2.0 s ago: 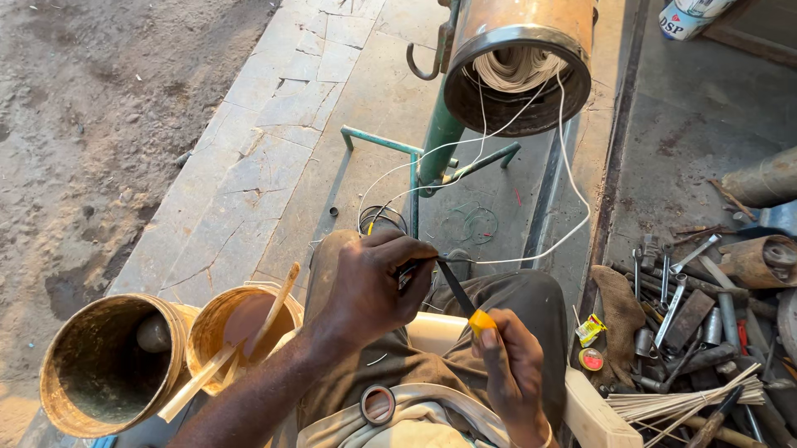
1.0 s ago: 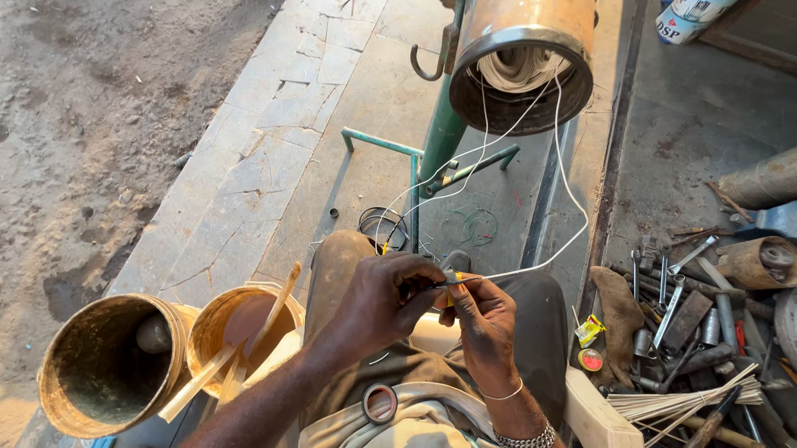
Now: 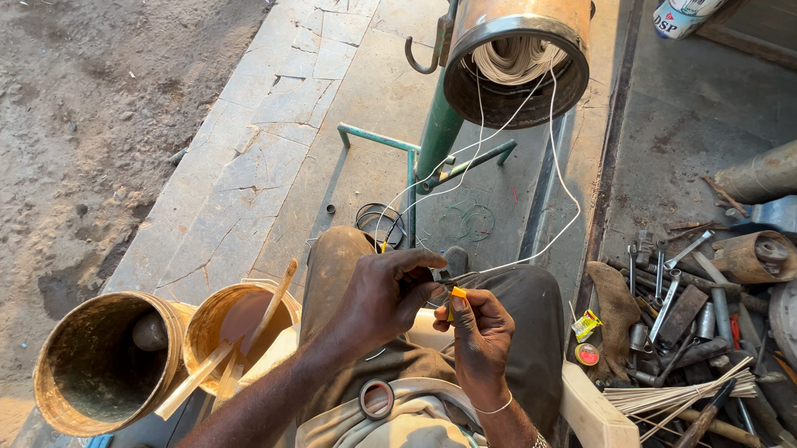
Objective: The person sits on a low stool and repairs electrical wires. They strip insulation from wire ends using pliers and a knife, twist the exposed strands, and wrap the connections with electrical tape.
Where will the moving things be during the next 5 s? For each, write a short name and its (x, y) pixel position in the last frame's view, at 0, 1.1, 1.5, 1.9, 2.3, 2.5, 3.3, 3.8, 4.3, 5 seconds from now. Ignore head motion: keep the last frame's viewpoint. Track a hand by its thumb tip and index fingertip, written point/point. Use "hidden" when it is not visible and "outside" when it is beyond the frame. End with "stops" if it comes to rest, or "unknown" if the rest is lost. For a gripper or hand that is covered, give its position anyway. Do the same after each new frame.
black tape strip with yellow backing: (452, 286) (462, 307) (440, 250) (458, 282) (459, 294) (471, 303) (447, 286) (479, 301) (438, 242) (469, 294)
white wire with black taped joint: (579, 210) (567, 206) (553, 195) (582, 211) (571, 199) (570, 207) (582, 216) (568, 204) (554, 197) (578, 220)
left hand: (436, 288)/(441, 265) (432, 274)/(436, 265) (435, 285)/(440, 269) (432, 281)/(441, 271) (431, 266)/(432, 257) (430, 273)/(431, 264) (432, 276)/(441, 266) (427, 262)/(430, 250) (440, 277)/(439, 268) (434, 261)/(438, 251)
right hand: (460, 302)/(454, 297) (480, 330)/(473, 325) (447, 253)/(441, 265) (460, 286)/(453, 267) (486, 321)/(475, 329) (505, 327)/(493, 335) (450, 287)/(452, 264) (514, 333)/(499, 325) (459, 247)/(454, 248) (496, 329)/(484, 334)

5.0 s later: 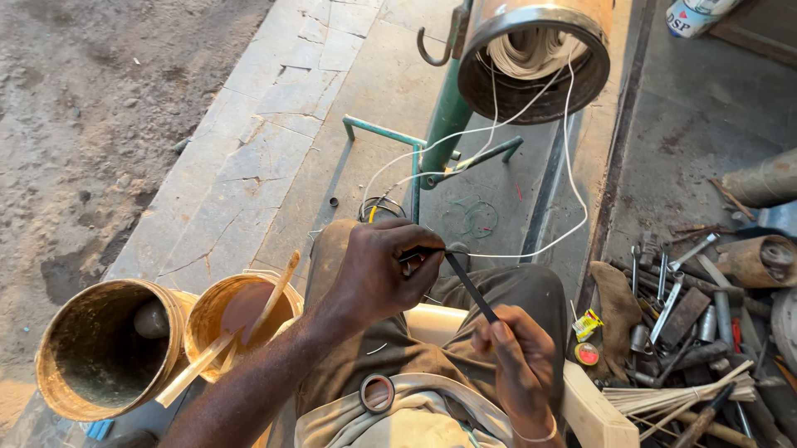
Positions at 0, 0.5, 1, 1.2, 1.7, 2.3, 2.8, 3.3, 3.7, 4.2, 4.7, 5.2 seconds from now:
black tape strip with yellow backing: (472, 289) (466, 245) (457, 285) (458, 274) (499, 273) (457, 302) (465, 277) (467, 281) (477, 253) (464, 298) (490, 302) (447, 238)
white wire with black taped joint: (585, 215) (561, 199) (585, 211) (587, 214) (576, 207) (582, 208) (597, 222) (585, 219) (588, 208) (598, 226) (597, 223) (572, 203)
left hand: (438, 254)/(441, 245) (449, 272)/(447, 258) (446, 275)/(458, 260) (449, 272)/(452, 261) (450, 269)/(450, 260) (445, 276)/(447, 267) (440, 280)/(450, 271) (429, 252)/(433, 244) (444, 271)/(443, 260) (440, 284)/(459, 274) (449, 268)/(450, 258) (449, 279)/(451, 266)
right hand: (498, 324)/(486, 329) (462, 244)/(456, 248) (471, 277)/(460, 256) (465, 287)/(450, 283) (502, 284)/(489, 268) (470, 284)/(467, 262) (545, 275)/(544, 259) (503, 310)/(491, 320) (471, 255)/(463, 248) (481, 289)/(482, 266) (526, 338)/(510, 339) (458, 240)/(449, 251)

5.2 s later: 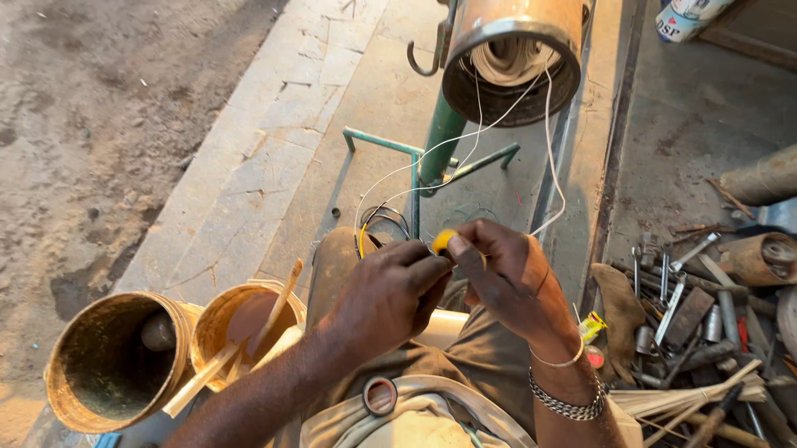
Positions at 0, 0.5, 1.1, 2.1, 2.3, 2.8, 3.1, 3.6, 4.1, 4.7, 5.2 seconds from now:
black tape strip with yellow backing: (445, 241) (456, 281) (490, 269) (485, 300) (491, 295) hidden hidden hidden hidden hidden hidden
white wire with black taped joint: (563, 204) (590, 230) (582, 227) (572, 227) (571, 231) (552, 219) (553, 227) (527, 230) (532, 243) (513, 220) (513, 218)
left hand: (447, 281)/(448, 268) (442, 284)/(455, 270) (450, 288)/(446, 274) (449, 274)/(454, 266) (451, 284)/(452, 274) (442, 275)/(442, 268) (443, 283)/(448, 277) (440, 291)/(441, 280) (428, 288)/(433, 286) (452, 323)/(451, 322) (451, 347)/(455, 299)
right hand: (455, 243)/(447, 254) (464, 289)/(446, 273) (499, 278)/(485, 261) (509, 329)/(494, 329) (500, 303)/(486, 294) (534, 277)/(509, 280) (440, 293)/(441, 263) (450, 292)/(452, 284) (446, 369)/(448, 372) (501, 329)/(487, 327) (475, 242)/(463, 241)

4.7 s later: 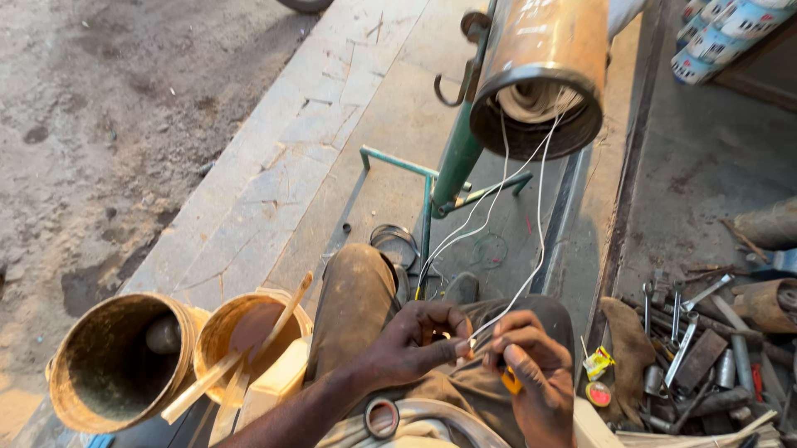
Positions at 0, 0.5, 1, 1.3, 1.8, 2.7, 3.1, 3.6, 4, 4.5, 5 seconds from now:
white wire with black taped joint: (542, 251) (546, 250) (546, 251) (565, 214) (573, 227) (512, 193) stops
white wire with yellow end: (482, 227) (482, 227) (482, 227) (501, 220) (534, 230) (626, 260) (645, 241) (572, 232) (573, 246) (568, 247) (583, 249)
left hand: (467, 347)/(465, 345) (465, 371)/(471, 322) (433, 291)/(416, 252) (439, 295)/(443, 290) (453, 330)/(459, 332) (516, 387)/(548, 311) (475, 304)/(489, 297) (450, 280)/(461, 275) (452, 279)/(459, 273) (465, 289)/(462, 281) (466, 294)/(480, 278)
right hand: (515, 356)/(500, 352) (492, 265)/(480, 264) (515, 336)/(499, 341) (547, 297)/(536, 300) (522, 320)/(505, 326) (671, 363)/(630, 367) (675, 288)/(652, 288) (619, 255)/(603, 257) (570, 279)/(554, 266) (480, 297)/(487, 284) (483, 296)/(487, 280)

